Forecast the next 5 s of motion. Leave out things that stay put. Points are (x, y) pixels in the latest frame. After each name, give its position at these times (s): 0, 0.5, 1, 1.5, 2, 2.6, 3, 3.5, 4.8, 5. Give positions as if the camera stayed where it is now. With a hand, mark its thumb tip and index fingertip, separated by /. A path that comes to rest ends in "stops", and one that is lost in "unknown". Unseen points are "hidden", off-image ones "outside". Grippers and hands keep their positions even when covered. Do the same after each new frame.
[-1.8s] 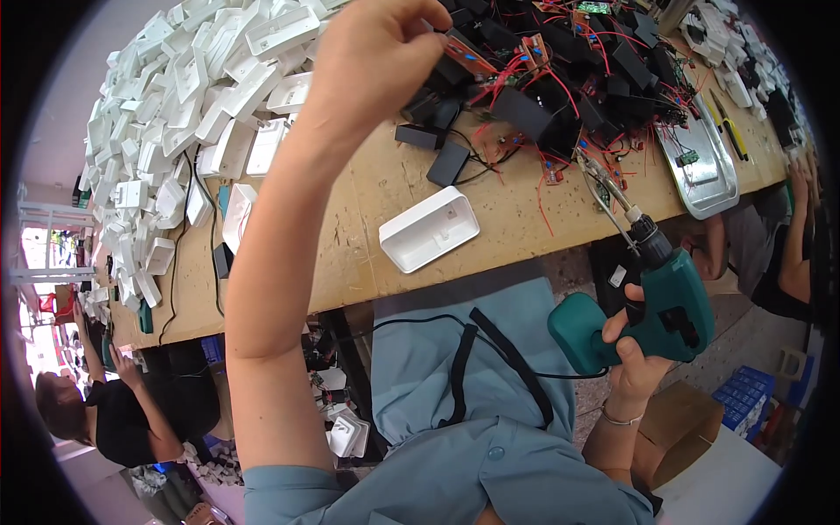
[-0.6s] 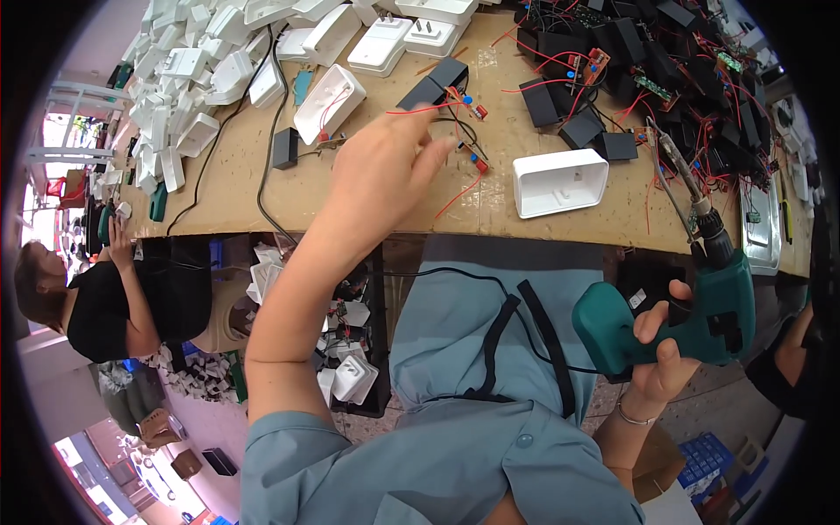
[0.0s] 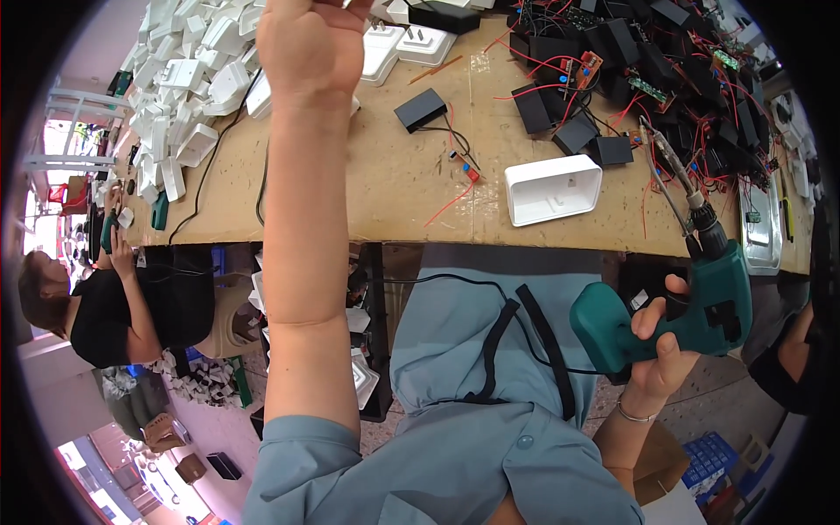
green soldering gun: (702, 304) (670, 258) (674, 247) (690, 289) (670, 351) (658, 329) (658, 321) stops
white plastic case: (553, 190) (553, 190) (553, 190) (553, 190) (565, 179) (569, 178) (570, 176) (571, 177) hidden (569, 176)
black box with wired circuit board: (442, 17) (401, 171) (430, 190) (439, 204) (438, 204) (436, 206) (436, 206) (437, 206) hidden (436, 206)
left hand: outside (486, 213)/(505, 201) (538, 232)/(550, 222) (548, 229)/(555, 220) (552, 196)/(550, 191) (553, 189)/(550, 185) (552, 192)/(547, 188) (556, 191)/(554, 185) unknown
right hand: (666, 339)/(691, 271) (651, 293)/(655, 221) (651, 284)/(655, 212) (653, 325)/(678, 254) (620, 378)/(659, 326) (609, 356)/(644, 309) (609, 350)/(644, 303) (610, 350)/(637, 310) (611, 348)/(643, 303) (612, 349)/(648, 301)

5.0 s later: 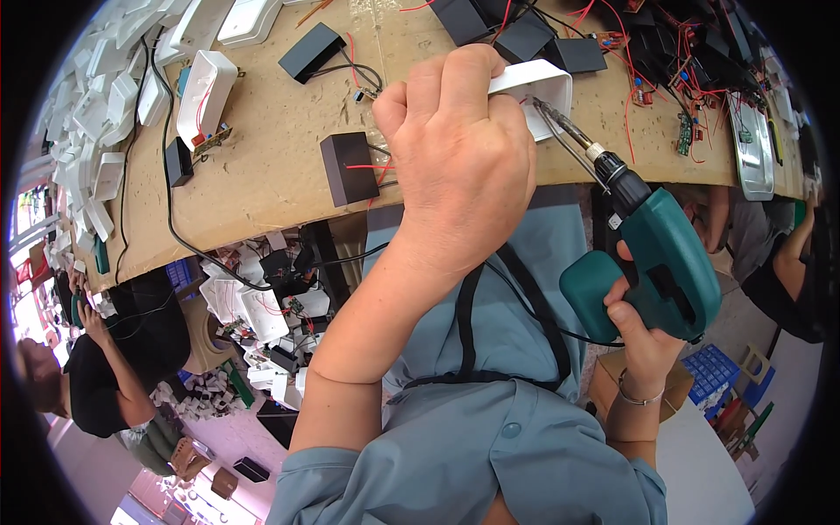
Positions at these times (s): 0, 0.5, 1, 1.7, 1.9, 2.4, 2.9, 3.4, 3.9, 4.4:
green soldering gun: (661, 261) (662, 264) (685, 294) (696, 300) (722, 300) (758, 176) (752, 175) stops
white plastic case: (525, 94) (528, 95) (534, 95) (504, 108) stops
black box with wired circuit board: (349, 168) (351, 167) (353, 166) (343, 151) (347, 143) (352, 148) (346, 171) stops
left hand: (507, 122)/(498, 122) (507, 121)/(500, 118) (511, 122)/(502, 116) (358, 179)/(346, 156) (370, 177)/(362, 157) (372, 183)/(365, 177) (500, 189)/(484, 169) (516, 179)/(526, 160) (527, 181)/(533, 165) (518, 181)/(524, 172)
right hand: (608, 305)/(644, 241) (608, 309)/(646, 245) (629, 323)/(674, 254) (646, 325)/(686, 250) (672, 317)/(710, 239) (698, 153)/(743, 119) (685, 152)/(731, 119) (657, 207)/(701, 177) (554, 176)/(569, 149) (563, 176)/(564, 165)

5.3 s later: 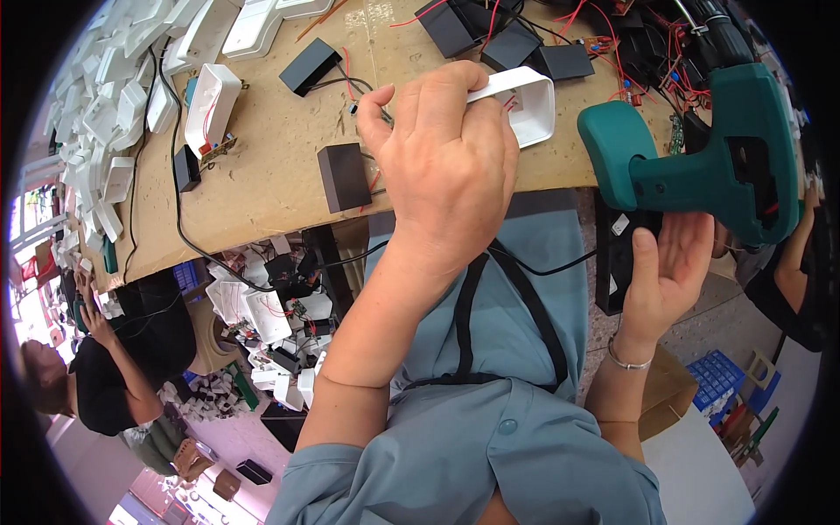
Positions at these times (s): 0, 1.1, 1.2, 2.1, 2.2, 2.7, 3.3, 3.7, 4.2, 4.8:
green soldering gun: (739, 164) (658, 274) (656, 269) (658, 258) (659, 258) (660, 264) (656, 263) (656, 264) (656, 262) (684, 295)
left hand: (489, 117)/(487, 120) (493, 112)/(490, 105) (493, 111)/(489, 104) (491, 116)/(489, 109) (489, 118)/(488, 110) (491, 120)/(487, 112) (493, 113)/(490, 103) (494, 114)/(491, 104) (491, 113)/(490, 107) (512, 157)/(495, 72)
right hand: (650, 227)/(701, 194) (607, 303)/(632, 255) (605, 298)/(631, 251) (612, 291)/(637, 249) (612, 290)/(636, 249) (611, 295)/(634, 248) (606, 297)/(633, 248) (607, 297)/(634, 247) (608, 298)/(633, 249) (631, 311)/(674, 257)

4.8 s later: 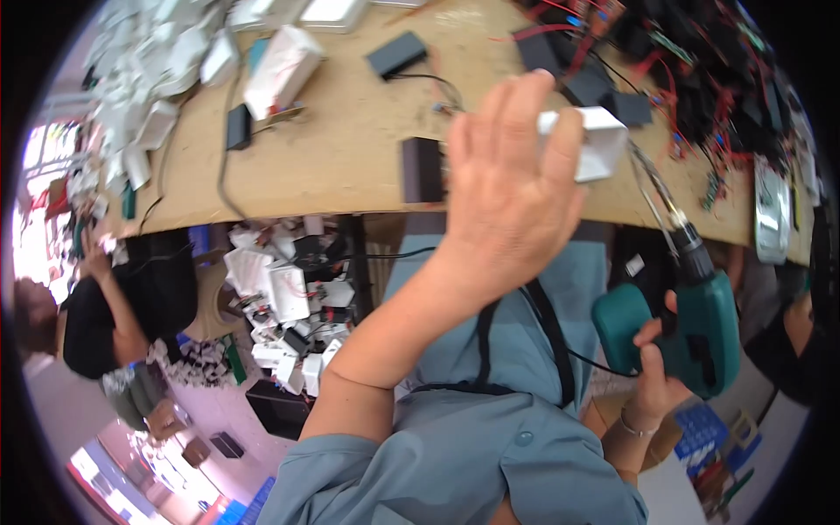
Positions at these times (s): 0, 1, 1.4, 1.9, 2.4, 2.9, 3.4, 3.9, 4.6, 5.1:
green soldering gun: (696, 335) (707, 342) (737, 346) (738, 330) (760, 313) (767, 238) (757, 242) stops
white plastic case: (587, 142) (244, 68) (244, 80) stops
white plastic case: (333, 12) (333, 12) (348, 4) (457, 51) (587, 148) (572, 142) stops
black box with wired circuit board: (421, 171) (229, 172) (219, 162) stops
black box with wired circuit board: (395, 55) (395, 55) (395, 55) (395, 55) (395, 55) (395, 55) (399, 46) (390, 81) (377, 116) (368, 141)
left hand: (567, 186)/(575, 109) (258, 70)/(230, 44) (371, 11)/outside (436, 65)/(439, 16) (590, 130)/(581, 114) (464, 45)/(470, 30) (427, 101)/(430, 86) (370, 102)/(362, 95) (384, 118)/(364, 112) (477, 174)/(480, 158)
right hand: (645, 345)/(689, 301) (663, 340)/(712, 293) (687, 339)/(734, 291) (687, 330)/(733, 280) (710, 311)/(749, 263) (717, 212)/(749, 187) (667, 310)/(697, 291) (434, 142)/(424, 96) (429, 171)/(429, 125) (557, 232)/(563, 201)

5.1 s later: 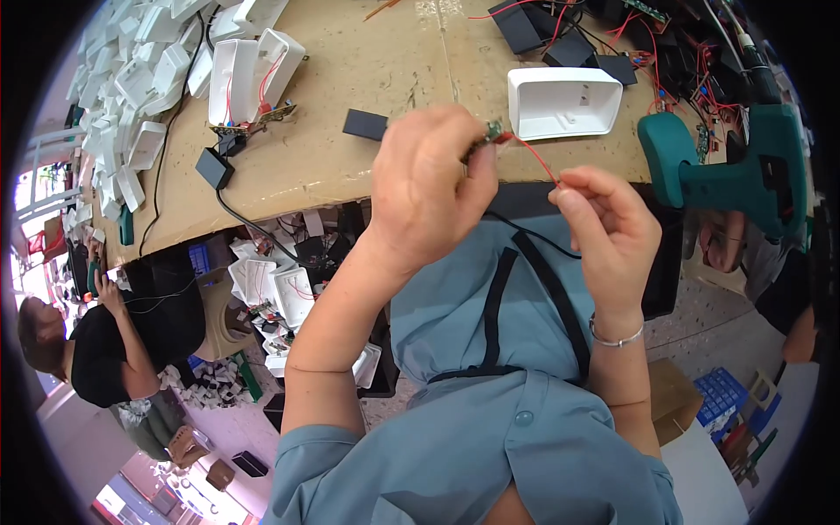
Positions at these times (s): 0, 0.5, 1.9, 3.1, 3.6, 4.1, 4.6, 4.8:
green soldering gun: (755, 177) (755, 177) (755, 177) (755, 177) (755, 177) (761, 178) (771, 290) (737, 306)
white plastic case: (564, 102) (564, 102) (564, 102) (564, 102) (564, 102) (578, 98) (591, 99) (580, 99)
black box with wired circuit board: (366, 125) hidden (404, 112) (405, 111) (412, 128) (411, 128) (418, 127) (410, 132)
left hand: (479, 145)/(481, 125) (434, 110)/(428, 75) (555, 168)/(555, 157) (538, 184)/(549, 170) (550, 170)/(560, 155) (558, 125)/(550, 124) (565, 109)/(559, 108) (553, 109)/(547, 108)
right hand: (564, 194)/(565, 163) (450, 190)/(439, 146) (596, 183)/(597, 163) (585, 184)/(579, 186) (687, 247)/(701, 221) (706, 175)/(735, 153) (718, 284)/(759, 235) (667, 321)/(709, 268)

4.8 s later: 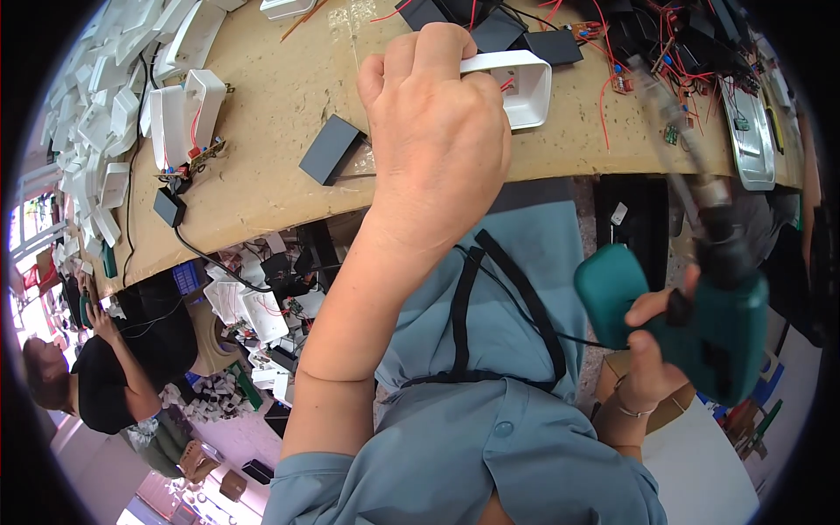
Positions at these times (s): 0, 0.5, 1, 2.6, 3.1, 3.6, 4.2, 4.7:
green soldering gun: (709, 328) (639, 278) (636, 260) (638, 269) (645, 259) (648, 264) (705, 316) (720, 288)
left hand: (480, 102)/(474, 102) (495, 94)/(483, 88) (504, 68)/(494, 61) (516, 64)/(500, 59) (507, 96)/(495, 96) (495, 93)/(481, 97) (503, 95)/(487, 101) (494, 96)/(482, 89)
right hand: (633, 328)/(684, 265) (579, 303)/(596, 284) (574, 301)/(605, 253) (575, 309)/(599, 280) (584, 298)/(598, 285) (583, 305)/(598, 290) (635, 344)/(677, 264) (690, 334)/(709, 236)

